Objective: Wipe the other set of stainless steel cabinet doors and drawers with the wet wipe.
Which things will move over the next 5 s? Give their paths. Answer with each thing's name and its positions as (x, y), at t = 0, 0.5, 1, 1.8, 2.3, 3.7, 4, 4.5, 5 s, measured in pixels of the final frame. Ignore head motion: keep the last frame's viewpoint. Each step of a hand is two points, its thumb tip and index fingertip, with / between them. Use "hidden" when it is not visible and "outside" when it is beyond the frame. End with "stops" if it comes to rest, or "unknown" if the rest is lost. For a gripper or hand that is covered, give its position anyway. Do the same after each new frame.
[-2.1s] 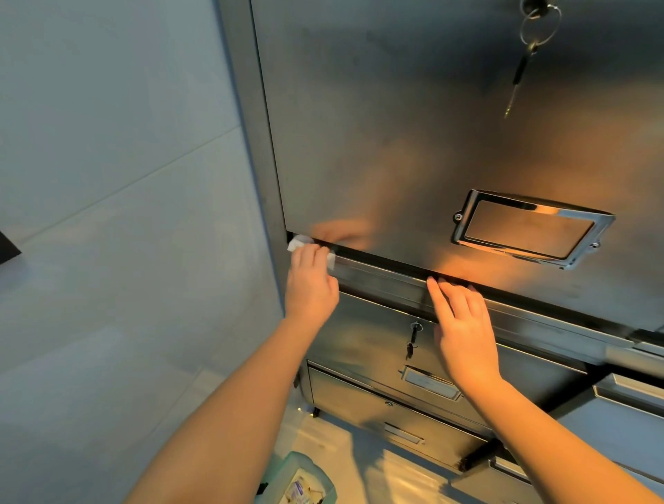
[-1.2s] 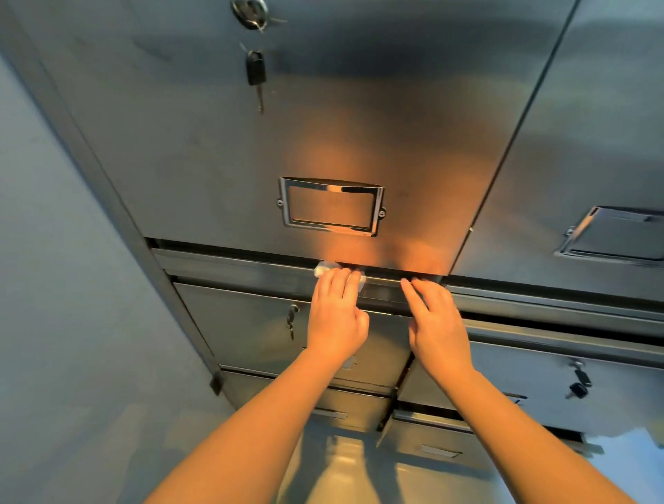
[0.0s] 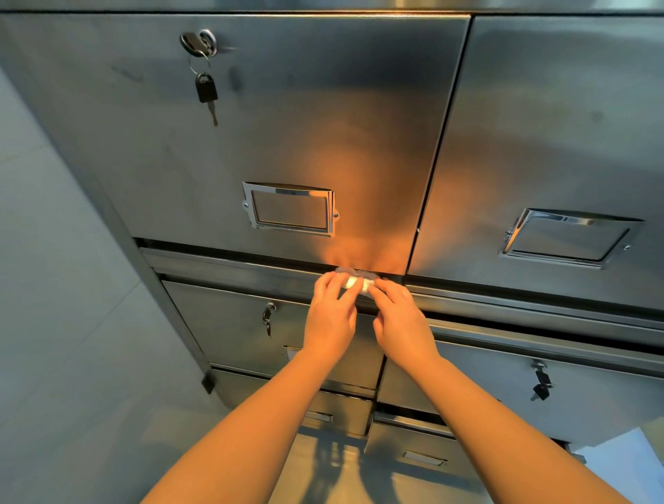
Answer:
white wet wipe: (358, 284) (352, 279) (271, 266) (161, 252) (157, 252) (352, 285) (395, 331) (442, 341) (471, 347)
stainless steel drawer with keys: (498, 391) (498, 391) (498, 391) (498, 391) (498, 391) (498, 391) (498, 391) (498, 391) (520, 401)
left hand: (346, 309)/(359, 286) (318, 306)/(309, 267) (234, 293)/(199, 253) (200, 305)/(166, 261) (194, 306)/(167, 261) (298, 329)/(278, 281) (346, 361)/(350, 315) (398, 372)/(407, 330) (400, 375)/(408, 334)
right hand: (377, 313)/(368, 280) (371, 309)/(366, 285) (293, 301)/(277, 267) (182, 281)/(163, 250) (179, 281)/(158, 250) (368, 309)/(362, 294) (405, 361)/(403, 339) (453, 368)/(450, 345) (473, 367)/(476, 348)

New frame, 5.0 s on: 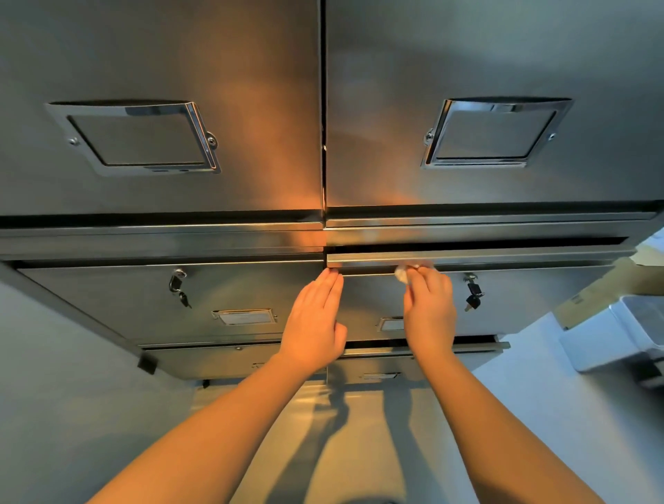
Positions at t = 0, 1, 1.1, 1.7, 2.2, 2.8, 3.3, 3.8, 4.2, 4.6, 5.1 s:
white wet wipe: (407, 273) (373, 272) (385, 274) (479, 283) (369, 303) (410, 295) (451, 292) (514, 285) (522, 283) (526, 284) (537, 284)
left hand: (338, 317)/(341, 273) (338, 295)/(342, 251) (338, 298)/(342, 253) (343, 310)/(343, 266) (341, 315)/(344, 270) (338, 315)/(345, 270) (402, 296)/(417, 257) (421, 289)/(440, 250) (419, 288)/(437, 249) (417, 291)/(436, 250) (416, 296)/(436, 255)
right hand: (410, 293)/(411, 273) (373, 278)/(375, 258) (385, 278)/(386, 261) (483, 282)/(477, 278) (347, 335)/(347, 293) (373, 324)/(399, 283) (405, 313)/(441, 276) (456, 285)/(503, 267) (466, 289)/(501, 265) (487, 289)/(510, 270) (477, 292)/(512, 273)

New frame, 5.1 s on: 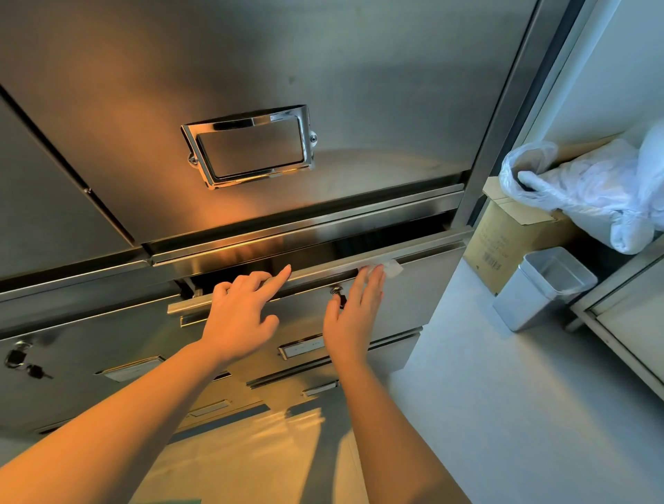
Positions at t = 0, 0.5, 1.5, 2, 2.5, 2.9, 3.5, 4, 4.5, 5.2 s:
white wet wipe: (386, 269) (395, 265) (392, 266) (382, 270) (351, 279) (375, 270) (297, 271) (452, 235) (395, 248) (290, 275)
left hand: (274, 308)/(283, 264) (275, 310)/(285, 266) (275, 310)/(285, 267) (275, 310)/(285, 266) (277, 309)/(285, 264) (277, 310)/(285, 264) (278, 311)/(284, 268) (280, 307)/(286, 264) (279, 307)/(285, 266) (231, 326)/(227, 276)
right hand: (336, 289)/(364, 264) (350, 291)/(372, 261) (351, 292)/(369, 261) (338, 301)/(357, 266) (313, 312)/(324, 276) (367, 271)/(371, 269) (294, 272)/(295, 277) (455, 234)/(455, 237) (395, 246)/(394, 243) (291, 274)/(291, 274)

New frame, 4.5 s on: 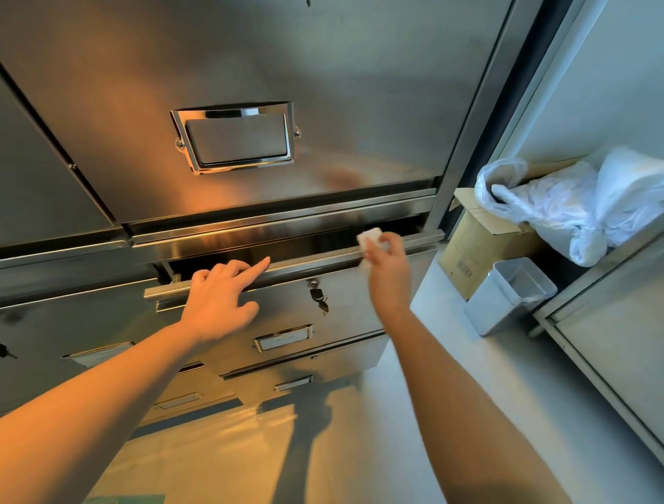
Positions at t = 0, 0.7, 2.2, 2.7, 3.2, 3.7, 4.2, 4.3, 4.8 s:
white wet wipe: (369, 244) (268, 264) (108, 285) (121, 286) (148, 279) outside outside outside outside
left hand: (256, 295)/(264, 255) (208, 310)/(207, 262) outside outside outside outside outside unknown
right hand: (369, 242)/(369, 239) (270, 263)/(270, 264) (107, 290)/(118, 285) (89, 326)/(109, 285) (94, 303)/(137, 276) outside outside outside outside

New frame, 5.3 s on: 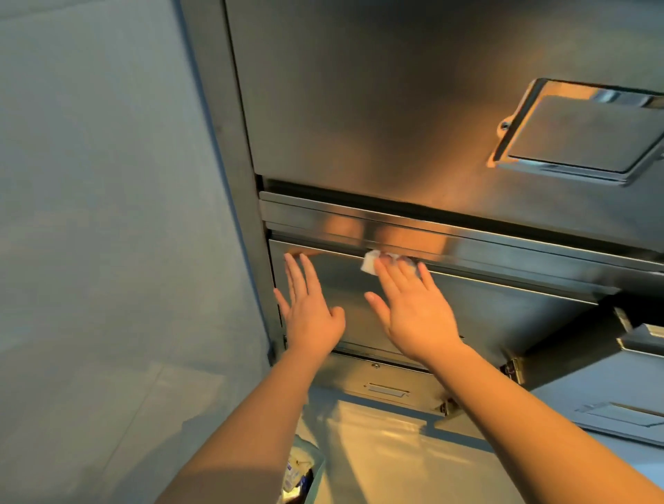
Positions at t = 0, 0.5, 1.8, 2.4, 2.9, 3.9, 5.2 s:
white wet wipe: (379, 263) (517, 289) (486, 282) (351, 256) (294, 246) (314, 249) (552, 298)
left hand: (334, 310)/(302, 255) (401, 280)/(346, 247) (373, 299)/(344, 251) (321, 289)/(277, 246) (299, 289)/(253, 244) (300, 294)/(254, 246) (377, 292)/(327, 255)
right hand: (368, 291)/(379, 256) (459, 289)/(495, 276) (434, 284)/(467, 266) (339, 287)/(353, 245) (298, 284)/(296, 240) (323, 289)/(317, 243) (479, 308)/(527, 282)

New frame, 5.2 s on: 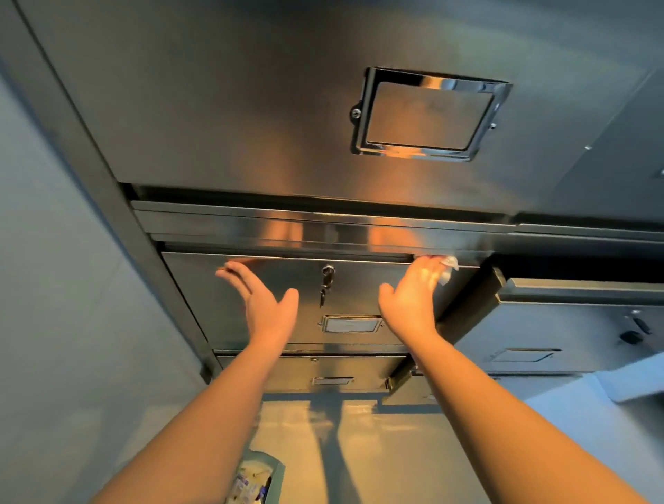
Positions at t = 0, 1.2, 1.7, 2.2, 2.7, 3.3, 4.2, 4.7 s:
white wet wipe: (444, 268) (489, 332) (642, 341) (610, 323) (560, 332) (472, 370) (426, 369) (438, 370)
stainless steel drawer with keys: (565, 337) (565, 337) (565, 337) (573, 333) (555, 315) (540, 326) stops
left hand: (290, 289)/(232, 260) (386, 370)/(364, 318) (530, 376)/(500, 312) (530, 366)/(499, 311) (478, 369)/(480, 330) (425, 392)/(425, 364) (416, 384)/(423, 362) (411, 380)/(421, 362)
right hand: (386, 288)/(424, 257) (463, 377)/(494, 328) (604, 375)/(642, 334) (582, 354)/(609, 306) (530, 360)/(561, 330) (460, 395)/(466, 368) (410, 396)/(418, 370) (418, 386)/(439, 368)

